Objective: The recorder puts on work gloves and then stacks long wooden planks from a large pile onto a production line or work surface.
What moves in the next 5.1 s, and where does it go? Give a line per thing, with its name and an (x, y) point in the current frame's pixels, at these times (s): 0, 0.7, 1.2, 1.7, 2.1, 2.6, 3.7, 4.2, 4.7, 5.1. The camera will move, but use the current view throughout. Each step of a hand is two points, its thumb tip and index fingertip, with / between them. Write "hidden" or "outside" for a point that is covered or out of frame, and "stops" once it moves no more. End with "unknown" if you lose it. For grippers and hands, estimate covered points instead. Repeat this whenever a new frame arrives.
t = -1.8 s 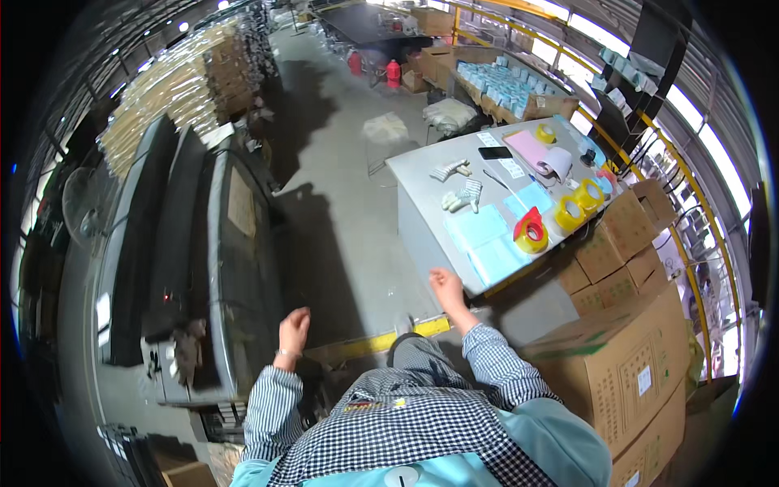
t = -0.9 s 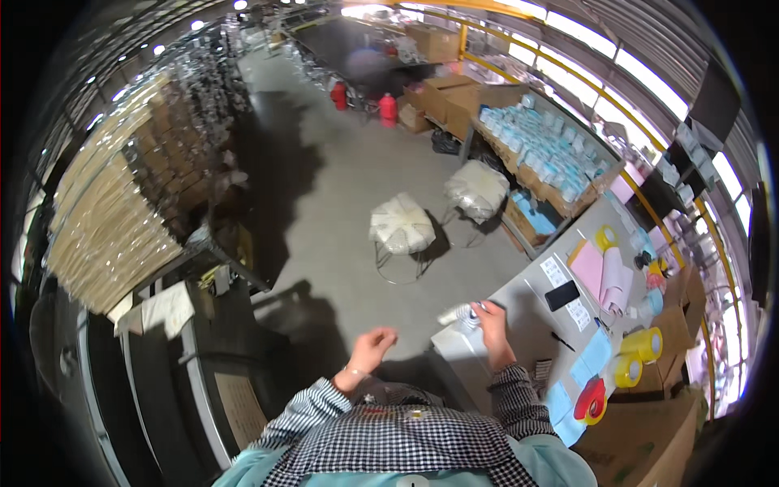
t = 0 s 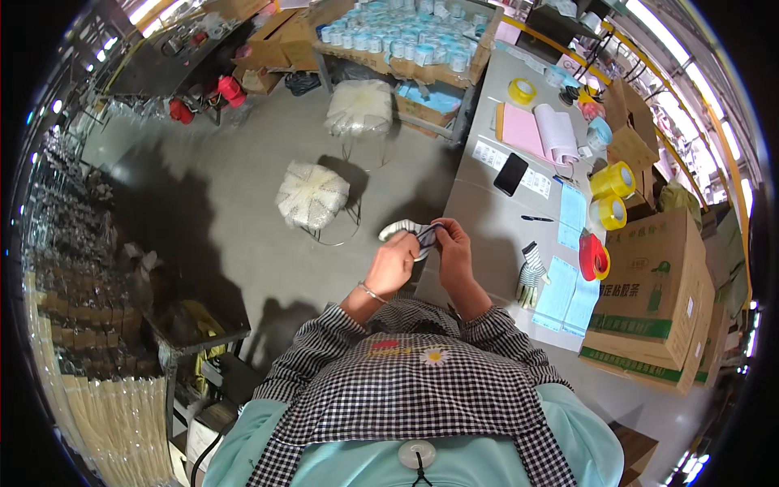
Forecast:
striped work glove: (407, 231) (438, 201) (480, 177) (532, 173) (511, 180) hidden hidden hidden hidden hidden
striped work glove: (529, 275) (529, 275) (529, 275) (529, 275) (529, 275) (522, 268) (236, 263) (207, 242) (147, 221) (119, 250)
left hand: (407, 252)/(414, 248) (409, 207)/(424, 193) (447, 181)/(449, 164) (477, 173)/(486, 162) (461, 151)/(468, 156) (466, 235)/(463, 221) (229, 277)/(230, 277) (198, 255)/(197, 250) (150, 221)/(151, 221) (128, 235)/(131, 237)
right hand: (434, 226)/(431, 222) (402, 255)/(405, 248) (432, 234)/(436, 228) (454, 218)/(458, 214) (463, 213)/(463, 211) (523, 255)/(525, 257) (240, 287)/(230, 276) (212, 247)/(216, 254) (159, 218)/(156, 224) (124, 250)/(127, 259)

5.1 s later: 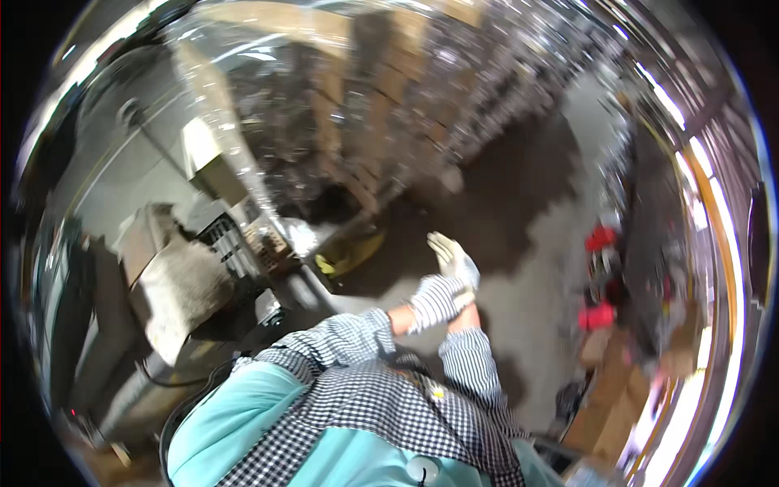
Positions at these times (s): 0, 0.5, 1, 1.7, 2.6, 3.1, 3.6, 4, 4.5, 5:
striped work glove: (454, 262) (363, 193) hidden hidden hidden hidden hidden hidden hidden hidden
plastic-wrapped plank bundle: hidden (211, 55) (190, 61) (194, 74) (186, 130) (190, 130) (250, 192) (332, 257) (311, 285) (266, 289)
plastic-wrapped plank bundle: hidden hidden hidden hidden (193, 93) (231, 104) (252, 137) (327, 230) (305, 255) (258, 258)
left hand: (468, 298)/(464, 295) (426, 243)/(427, 238) (227, 165)/(216, 145) (205, 99)/(228, 88) (192, 153)/(200, 133) (201, 175)/(223, 149) (359, 236)/(355, 216) (425, 274)/(435, 266) (349, 292)/(351, 275) (289, 277)/(299, 265)
right hand: (457, 246)/(445, 236) (335, 193)/(329, 179) (245, 84)/(257, 60) (234, 87)/(242, 59) (265, 138)/(258, 111) (287, 149)/(293, 117) (460, 182)/(423, 112) (481, 248)/(455, 205) (423, 252)/(388, 220) (335, 249)/(301, 222)

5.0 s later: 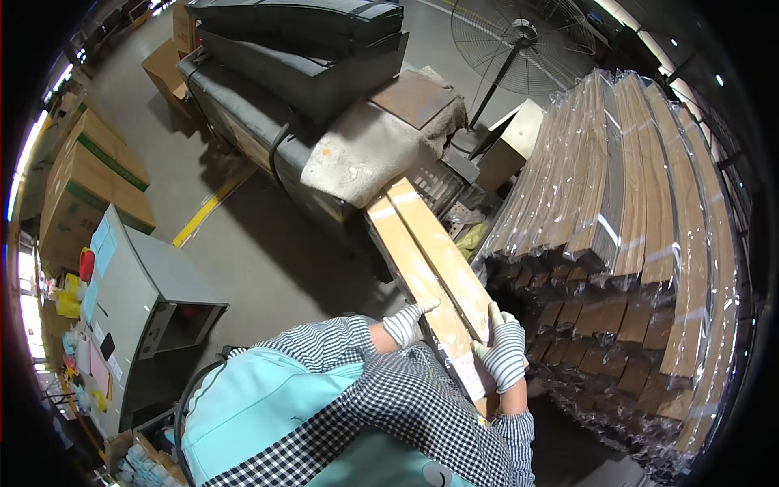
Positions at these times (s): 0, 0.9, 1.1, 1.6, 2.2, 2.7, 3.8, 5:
plastic-wrapped plank bundle: (416, 274) (413, 226) (420, 222) hidden hidden hidden hidden hidden
plastic-wrapped plank bundle: (448, 262) (427, 210) (438, 202) hidden hidden hidden hidden hidden
plastic-wrapped plank bundle: hidden (615, 133) (615, 133) (615, 162) (538, 178) (536, 224) (451, 321) (411, 257)
plastic-wrapped plank bundle: hidden hidden hidden hidden (595, 165) (577, 225) (477, 304) (434, 239)
left hand: (436, 300)/(446, 299) (387, 203)/(394, 211) (402, 199)/(407, 206) (550, 197)/(553, 205) (523, 191)/(526, 183) (517, 213)/(527, 224) (443, 377)/(456, 381) (397, 238)/(408, 244)
right hand: (475, 346)/(495, 304) (477, 220)/(488, 193) (575, 212)/(598, 198) (571, 247)/(605, 241) (547, 248)/(563, 244) (548, 308)/(543, 287) (503, 439)/(538, 397) (454, 289)/(468, 254)

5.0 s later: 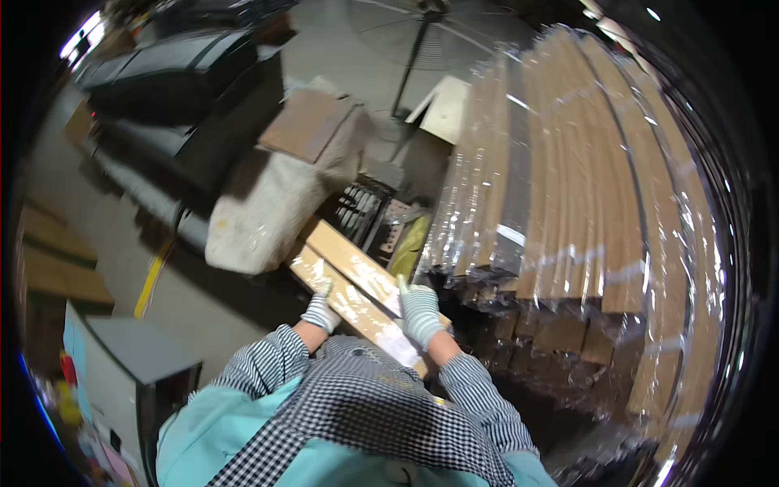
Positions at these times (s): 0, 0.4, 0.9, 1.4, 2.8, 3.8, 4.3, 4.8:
plastic-wrapped plank bundle: (344, 298) (355, 253) hidden hidden hidden hidden hidden hidden
plastic-wrapped plank bundle: (365, 270) (369, 232) hidden hidden hidden hidden hidden hidden
plastic-wrapped plank bundle: (509, 170) (513, 156) (496, 178) (426, 199) (411, 344) (362, 315) (349, 301) (358, 263)
plastic-wrapped plank bundle: hidden hidden hidden (495, 160) (430, 312) (379, 280) (363, 266) (372, 238)
left hand: (328, 276)/(343, 276) (334, 240)/(348, 250) (438, 209)/(448, 217) (424, 220)/(422, 199) (405, 364)/(419, 358) (342, 289)/(347, 283) (297, 252)/(315, 253) (375, 272)/(384, 282)
right hand: (399, 316)/(406, 276) (468, 237)/(507, 214) (452, 283)/(490, 262) (455, 257)/(472, 240) (485, 413)/(491, 390) (422, 347)/(431, 300) (386, 299)/(393, 259) (451, 258)/(473, 232)

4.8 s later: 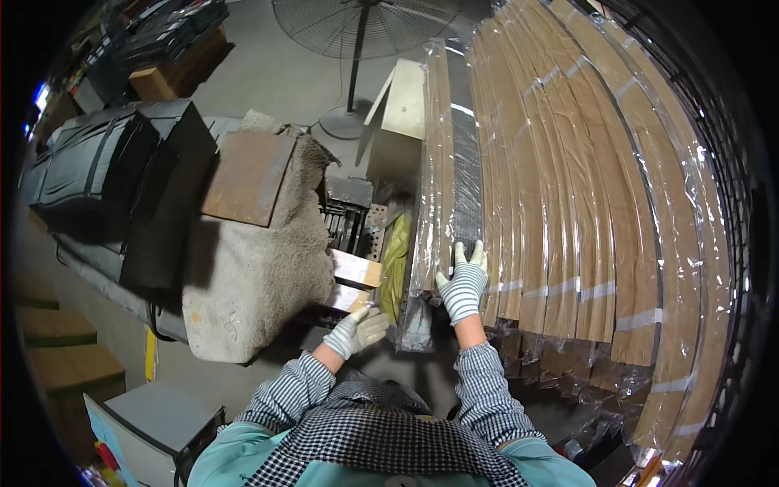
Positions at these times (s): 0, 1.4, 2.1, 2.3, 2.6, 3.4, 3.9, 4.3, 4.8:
plastic-wrapped plank bundle: (459, 164) (405, 290) (383, 379) (373, 361) (367, 353) (348, 274) hidden hidden hidden
plastic-wrapped plank bundle: hidden (430, 249) (407, 361) (399, 349) (387, 343) (361, 258) hidden hidden hidden
plastic-wrapped plank bundle: hidden (665, 204) (665, 204) (665, 204) (665, 204) (663, 256) (447, 183) (422, 176) (395, 193)
left hand: (365, 305)/(377, 310) (427, 352)/(407, 312) (414, 412)/(425, 400) (395, 378)/(399, 366) (355, 352)/(362, 339) (348, 268)/(357, 275) (502, 190)/(512, 160) (408, 233)/(410, 231) (378, 232)/(398, 247)
right hand: (441, 277)/(460, 244) (449, 349)/(444, 352) (480, 426)/(492, 395) (461, 400)/(470, 367) (434, 380)/(438, 348) (627, 421)/(669, 446) (605, 463)/(644, 406) (422, 284)/(437, 262) (414, 272)/(430, 268)

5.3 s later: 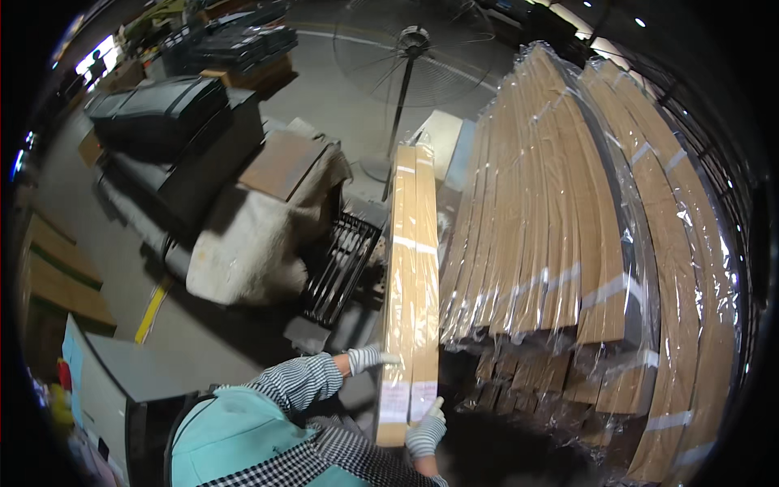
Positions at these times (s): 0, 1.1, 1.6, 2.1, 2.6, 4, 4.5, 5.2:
plastic-wrapped plank bundle: (399, 292) (342, 354) (337, 330) (366, 293) hidden hidden hidden hidden
plastic-wrapped plank bundle: (426, 286) (364, 344) (348, 308) (376, 264) hidden hidden hidden hidden
plastic-wrapped plank bundle: (596, 195) (596, 195) (596, 195) (593, 173) (512, 176) (396, 316) (373, 341) (349, 344)
plastic-wrapped plank bundle: hidden hidden hidden hidden hidden (424, 317) (396, 334) (357, 332)
left hand: (399, 362)/(398, 352) (330, 347)/(348, 348) (294, 291)/(315, 290) (335, 260)/(338, 260) (495, 149)/(523, 171) (396, 413)/(399, 396) (389, 398)/(389, 391) (320, 318)/(333, 316)
right hand: (404, 422)/(443, 400) (403, 402)/(420, 364) (366, 338)/(375, 301) (620, 313)/(658, 306) (554, 348)/(601, 318) (403, 452)/(444, 434) (402, 444)/(436, 417) (382, 378)/(393, 335)

